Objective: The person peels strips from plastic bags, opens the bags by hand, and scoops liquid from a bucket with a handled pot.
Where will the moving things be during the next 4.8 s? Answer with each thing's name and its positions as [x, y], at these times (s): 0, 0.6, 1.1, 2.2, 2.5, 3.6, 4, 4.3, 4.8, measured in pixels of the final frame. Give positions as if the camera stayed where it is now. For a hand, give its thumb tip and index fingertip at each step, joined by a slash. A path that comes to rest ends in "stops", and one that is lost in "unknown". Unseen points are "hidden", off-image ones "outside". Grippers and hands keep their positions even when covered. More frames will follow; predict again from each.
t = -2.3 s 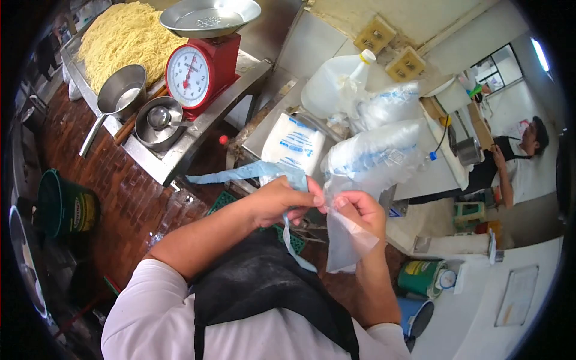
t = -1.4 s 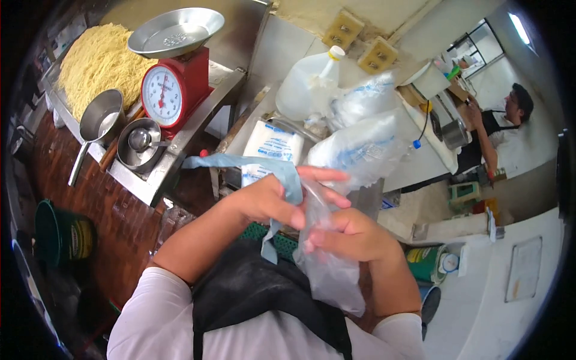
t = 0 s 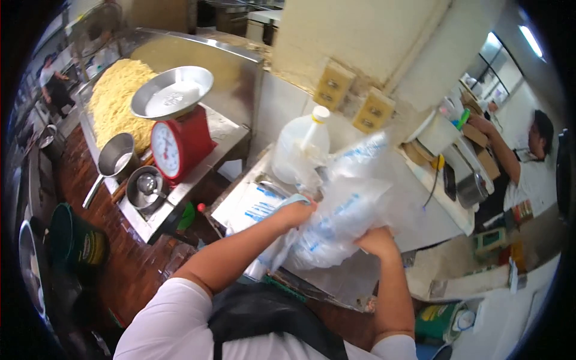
light blue strip of printed labels: [293, 200] [286, 234] [279, 234] [94, 261] [90, 261] [155, 269] [181, 269] [211, 268] [202, 258]
clear plastic bag: [347, 214] [353, 230] [341, 225] hidden hidden [333, 228] stops
left hand: [318, 208]/[314, 210] [320, 247]/[321, 214] [322, 245]/[316, 209] [95, 258]/[103, 254] [90, 257]/[96, 254] [167, 278]/[176, 281] [185, 259]/[200, 262] [221, 264]/[234, 266] [209, 255]/[222, 256]
right hand: [354, 241]/[357, 235] [321, 259]/[327, 243] [346, 238]/[369, 214] [118, 159]/[119, 158] [116, 162]/[120, 157] [174, 279]/[175, 279] [279, 305]/[279, 295] [350, 251]/[363, 247] [355, 246]/[366, 244]

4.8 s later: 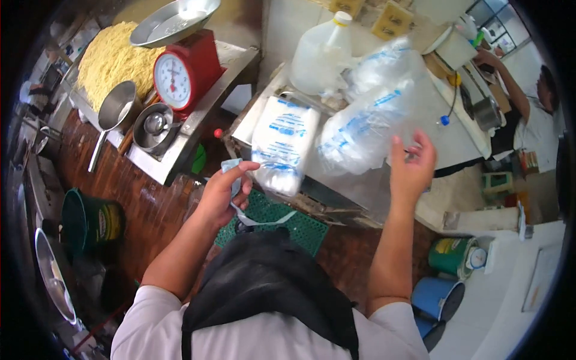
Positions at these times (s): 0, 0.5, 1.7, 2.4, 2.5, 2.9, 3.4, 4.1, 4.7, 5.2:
light blue strip of printed labels: [233, 173] [239, 181] [244, 174] [248, 177] [247, 177] [255, 177] [253, 179] [261, 177] [224, 187] [237, 185]
clear plastic bag: hidden hidden [273, 188] [271, 184] [271, 184] [278, 184] [274, 177] [281, 184] [288, 182] [288, 182]
left hand: [242, 166]/[256, 168] [255, 185]/[260, 185] [266, 178]/[265, 173] [269, 189]/[267, 182] [267, 187]/[266, 182] [276, 176]/[283, 177] [274, 179]/[283, 180] [281, 184]/[283, 186] [233, 168]/[236, 182] [228, 184]/[243, 194]
right hand: [400, 138]/[410, 137] [277, 191]/[280, 188] [284, 202]/[283, 199] [276, 195]/[276, 183] [275, 195]/[275, 184] [280, 192]/[284, 183] [284, 184]/[290, 186] [284, 190]/[291, 189] [296, 176]/[309, 160] [246, 200]/[250, 198]

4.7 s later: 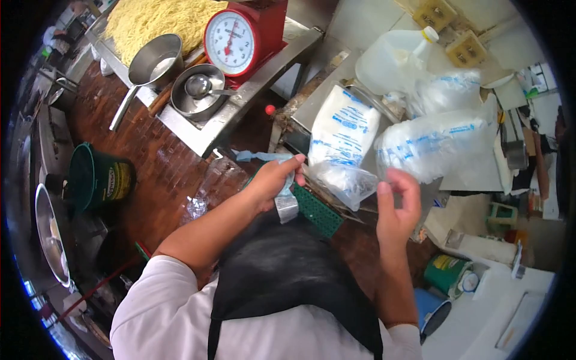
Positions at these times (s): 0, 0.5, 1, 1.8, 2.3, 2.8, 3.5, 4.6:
light blue strip of printed labels: [287, 175] [313, 180] [325, 183] [335, 189] [336, 151] [412, 109] [415, 109] [303, 167]
clear plastic bag: [347, 182] [347, 182] [347, 182] [347, 182] [347, 182] [347, 182] [347, 182] [341, 200]
small printed sticker label: hidden [317, 188] [324, 196] [332, 190] [448, 145] [455, 146] [456, 153] [456, 148]
left hand: [302, 157]/[301, 172] [306, 178]/[314, 189] [328, 183]/[332, 176] [340, 171]/[343, 177] [340, 137]/[349, 129] [451, 145]/[447, 110] [447, 145]/[439, 121] [337, 194]/[349, 168]
right hand: [381, 185]/[395, 172] [324, 199]/[325, 197] [339, 204]/[347, 192] [346, 201]/[346, 195] [457, 153]/[460, 154] [461, 151]/[468, 161] [455, 164]/[465, 169] [357, 203]/[358, 200]

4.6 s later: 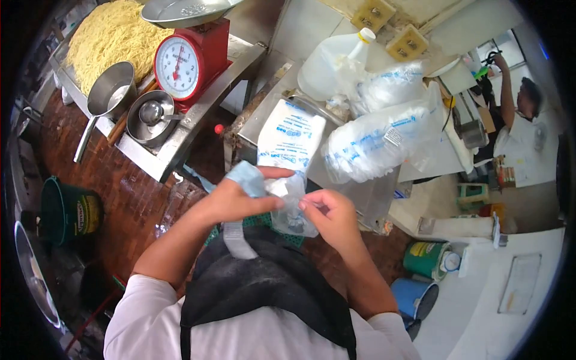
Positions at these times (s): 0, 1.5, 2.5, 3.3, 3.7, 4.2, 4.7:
light blue strip of printed labels: [246, 179] [304, 117] [370, 125] [348, 136] [346, 163] [327, 167] [327, 167]
clear plastic bag: [292, 205] [319, 174] [436, 129] [402, 127] [407, 137] [382, 141] [384, 137]
left hand: [280, 199]/[289, 174] [331, 148]/[346, 130] [389, 101]/[388, 113] [366, 114]/[362, 123] [361, 138]/[355, 140] [342, 146]/[337, 144] [341, 145]/[337, 144]
right hand: [304, 206]/[305, 203] [384, 139]/[376, 127] [441, 130]/[437, 124] [400, 129]/[402, 121] [394, 155]/[400, 143] [392, 152]/[390, 146] [395, 150]/[421, 126]

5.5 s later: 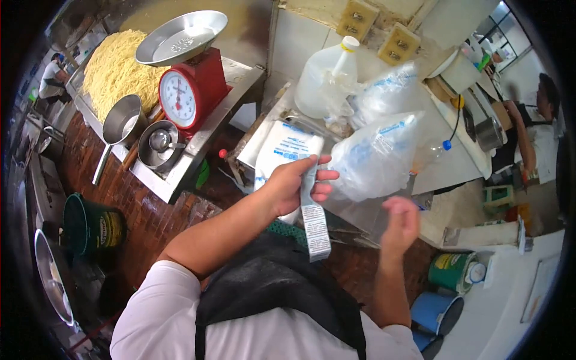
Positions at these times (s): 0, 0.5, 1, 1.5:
left hand: [310, 156]/[328, 161] [313, 190]/[318, 195] [315, 195]/[317, 198] [313, 188]/[317, 195]
right hand: [391, 207]/[396, 194] [317, 214]/[317, 210] [319, 220]/[323, 207] [319, 215]/[321, 207]

